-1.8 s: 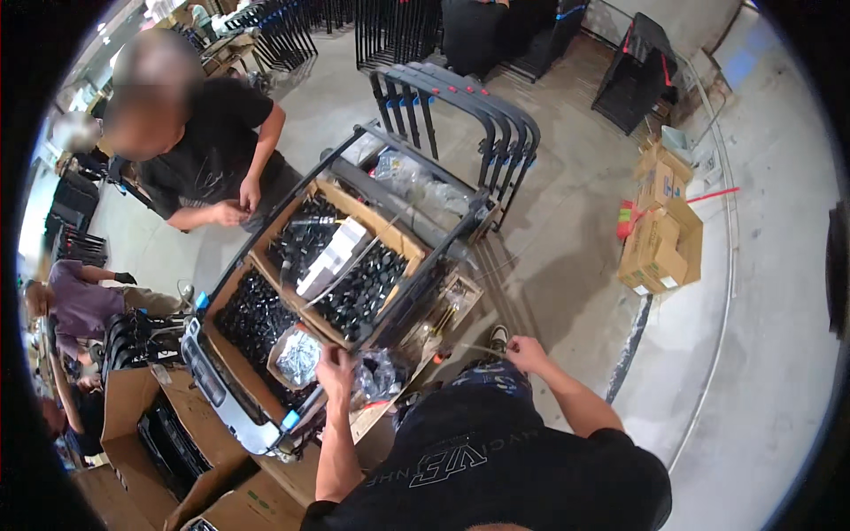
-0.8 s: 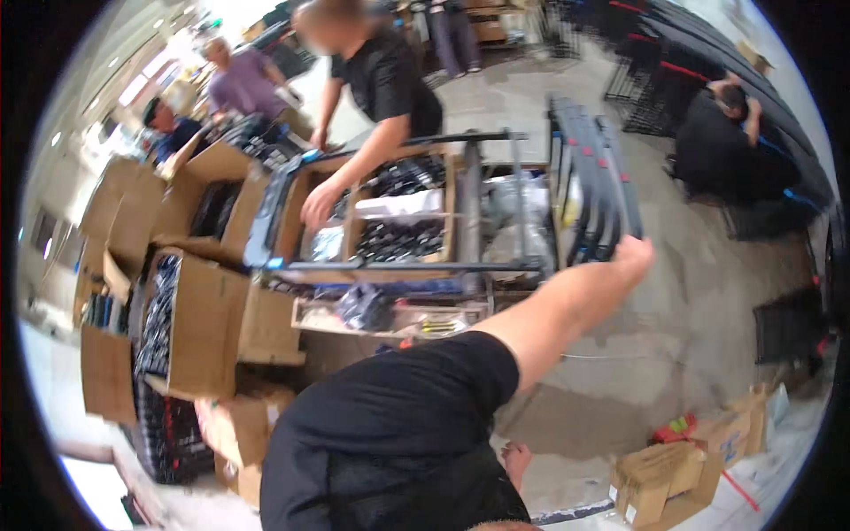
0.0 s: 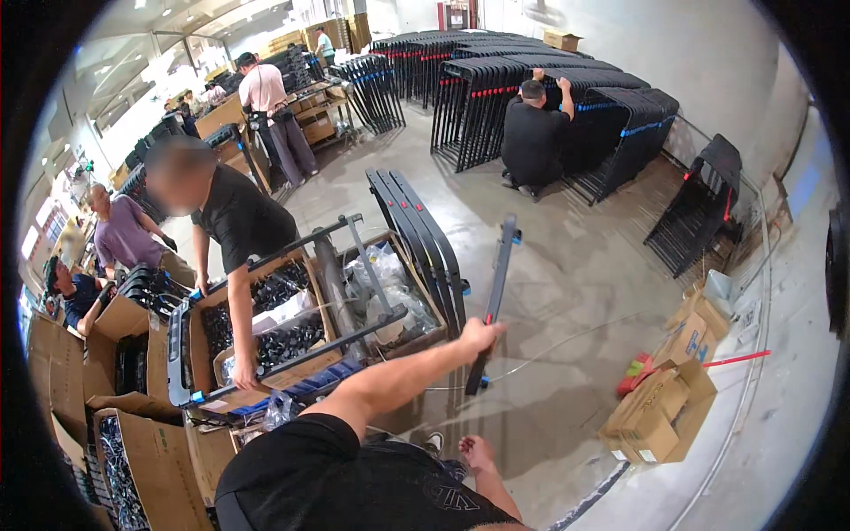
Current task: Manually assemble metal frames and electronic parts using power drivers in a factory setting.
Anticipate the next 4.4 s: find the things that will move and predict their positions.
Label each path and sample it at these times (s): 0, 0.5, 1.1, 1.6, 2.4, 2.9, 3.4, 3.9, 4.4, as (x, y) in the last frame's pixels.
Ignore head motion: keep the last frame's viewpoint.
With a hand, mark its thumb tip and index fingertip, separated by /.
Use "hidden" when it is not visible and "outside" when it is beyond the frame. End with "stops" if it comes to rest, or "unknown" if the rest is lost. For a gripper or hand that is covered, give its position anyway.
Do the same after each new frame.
black U-shaped metal frame with blue clips: (495, 299) (501, 356) (372, 341) (166, 349) (204, 346) (205, 335) (204, 337) (209, 343) (209, 343)
left hand: (504, 325)/(494, 330) (500, 368)/(498, 354) (259, 398)/(274, 369) (141, 388)/(141, 397) (180, 371)/(181, 378) (187, 362)/(187, 370) (183, 369)/(185, 376) (139, 422)/(137, 422) (106, 466)/(104, 466)
right hand: (469, 437)/(465, 439) (473, 428)/(455, 422) (444, 416)/(417, 409) (282, 408)/(270, 407) (267, 376)/(267, 382) (274, 419)/(275, 421) (267, 419)/(269, 420) (284, 432)/(287, 438) (268, 427)/(273, 429)

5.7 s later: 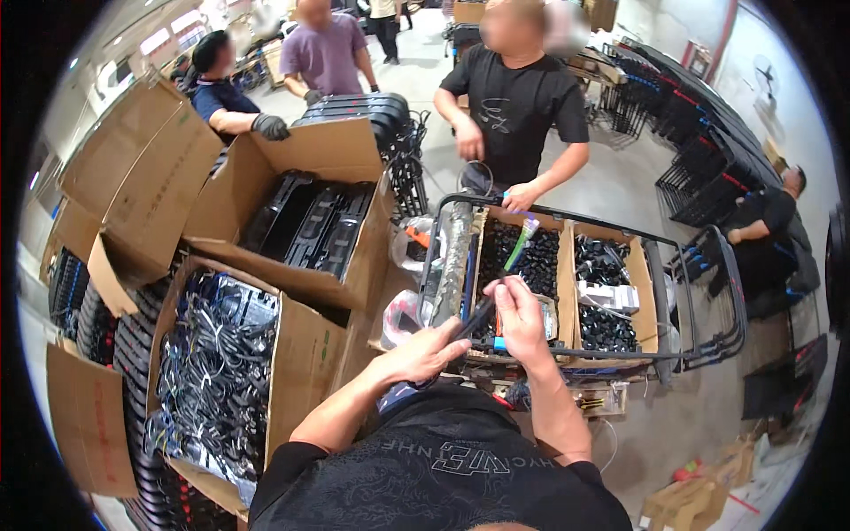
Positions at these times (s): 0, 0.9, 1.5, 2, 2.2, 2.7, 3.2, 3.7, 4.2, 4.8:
black power cord with colored wire ends: (475, 319) (529, 380) (516, 362) (529, 367) (536, 361) (544, 373) (563, 363) (528, 362) (515, 376) (435, 395)
left hand: (466, 340)/(460, 336) (500, 398)/(486, 393) (485, 376)/(500, 376) (501, 375)/(508, 391) (527, 366)/(520, 386) (525, 387)/(507, 396) (526, 358)/(529, 344) (530, 360)/(538, 329) (514, 380)/(524, 360) (447, 380)/(452, 370)
right hand: (498, 286)/(489, 288) (632, 332)/(620, 338) (646, 324)/(629, 311) (649, 309)/(634, 319) (651, 309)/(637, 318) (644, 334)/(639, 337) (584, 345)/(568, 351) (538, 362)/(526, 372) (521, 380)/(516, 392) (458, 382)/(449, 375)

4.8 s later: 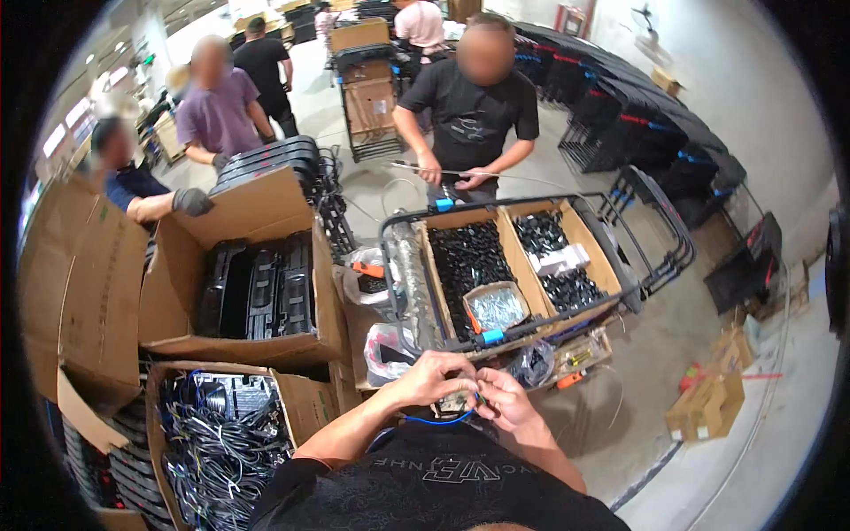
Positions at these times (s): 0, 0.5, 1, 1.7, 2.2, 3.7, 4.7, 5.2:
black power cord with colored wire ends: (467, 404) (470, 386) (478, 390) (480, 397) (469, 393) (442, 387) (433, 369) (435, 376)
left hand: (474, 386)/(473, 375) (467, 379)/(472, 368) (479, 384)/(485, 377) (482, 389)/(482, 387) (476, 388)/(473, 389) (442, 385)/(440, 385) (435, 363)/(435, 353) (435, 362)/(437, 350)
right hand: (482, 383)/(470, 381) (480, 375)/(472, 375) (488, 381)/(479, 380) (484, 390)/(475, 400) (472, 394)/(466, 399) (442, 390)/(437, 399) (441, 361)/(438, 370) (441, 364)/(445, 365)

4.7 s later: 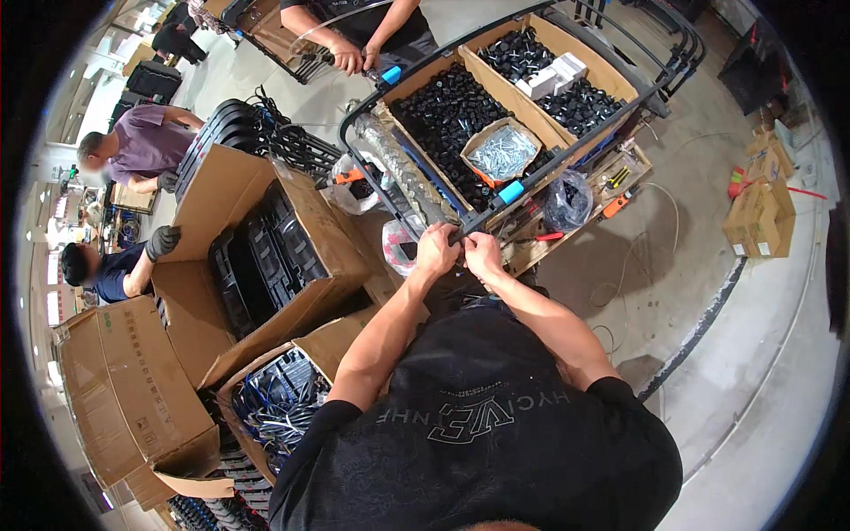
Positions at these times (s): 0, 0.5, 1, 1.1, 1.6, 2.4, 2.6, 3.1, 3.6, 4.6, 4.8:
black power cord with colored wire ends: (460, 250) (465, 256) (468, 263) (472, 259) (469, 257) (480, 251) (461, 246) (471, 265) (477, 261) (472, 256) (479, 257)
left hand: (459, 243)/(455, 230) (458, 241)/(456, 226) (461, 229)/(459, 225) (462, 229)/(460, 224) (451, 215)/(447, 213) (415, 168)/(411, 168) (389, 163)/(382, 163) (465, 244)/(471, 251) stops
right hand: (465, 237)/(467, 247) (467, 240)/(471, 240) (470, 247)/(475, 239) (474, 255)/(475, 248) (485, 275)/(489, 274) (504, 277)/(503, 286) (486, 262)/(489, 272) (481, 261)/(479, 270) (497, 246)/(495, 248) (559, 207)/(560, 204) (564, 210)/(562, 203)

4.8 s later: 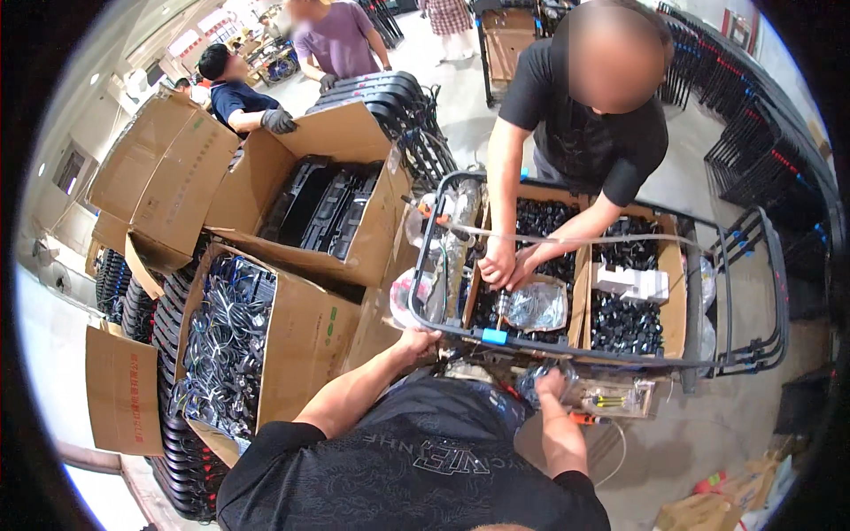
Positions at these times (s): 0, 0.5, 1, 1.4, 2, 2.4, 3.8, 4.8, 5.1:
small black cord strain-relief clip: hidden (556, 375) (508, 377) (444, 346) (440, 347) (444, 350) (453, 350) (445, 346) (442, 344)
left hand: (440, 332)/(440, 341) (434, 334)/(439, 338) (433, 339)/(438, 342) (433, 343)/(440, 344) (435, 340)/(441, 340) (441, 341)/(440, 348) (447, 350)/(449, 346) (441, 353)/(445, 348) (438, 347)/(442, 347)
right hand: (544, 377)/(550, 371) (558, 371)/(560, 367) (513, 374)/(510, 372) (448, 347)/(440, 350) (449, 347)/(440, 349) (447, 355)/(442, 359) (453, 356)/(449, 359) (456, 353)/(456, 339) (444, 348)/(445, 343)

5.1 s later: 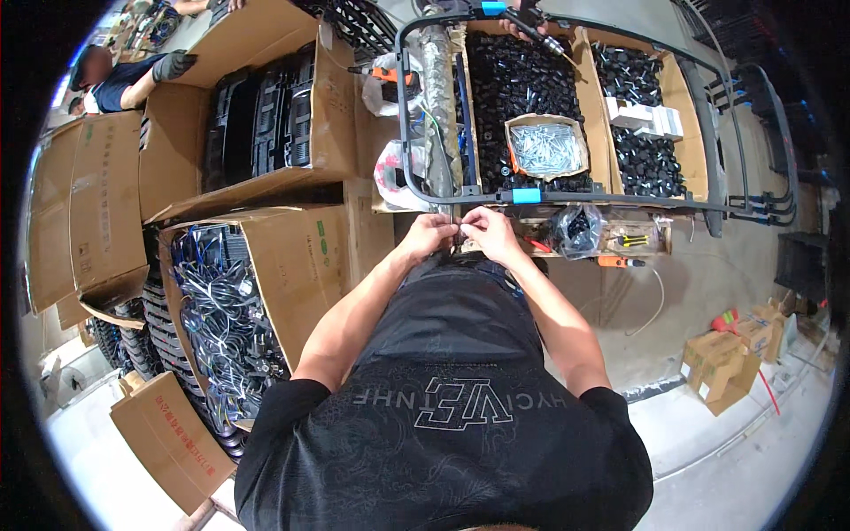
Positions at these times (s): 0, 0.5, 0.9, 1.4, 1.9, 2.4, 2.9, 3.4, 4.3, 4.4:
small black cord strain-relief clip: (460, 222) (477, 224) (482, 220) (457, 218) (459, 223) (460, 226) (460, 224) (457, 225) (447, 234) (446, 234)
left hand: (456, 227)/(460, 225) (449, 208)/(454, 211) (449, 207)/(453, 208) (451, 217)/(452, 221) (456, 221)/(455, 220) (453, 215)/(456, 215) (454, 226)/(456, 220) (454, 226)/(454, 220) (445, 233)/(450, 238) (446, 231)/(452, 236)
right hand: (464, 226)/(463, 219) (478, 223)/(478, 215) (484, 219)/(482, 215) (461, 216)/(459, 217) (461, 229)/(460, 221) (459, 235)/(459, 226) (459, 234)/(458, 224) (458, 236)/(459, 224) (523, 249)/(525, 253) (519, 254)/(520, 256)

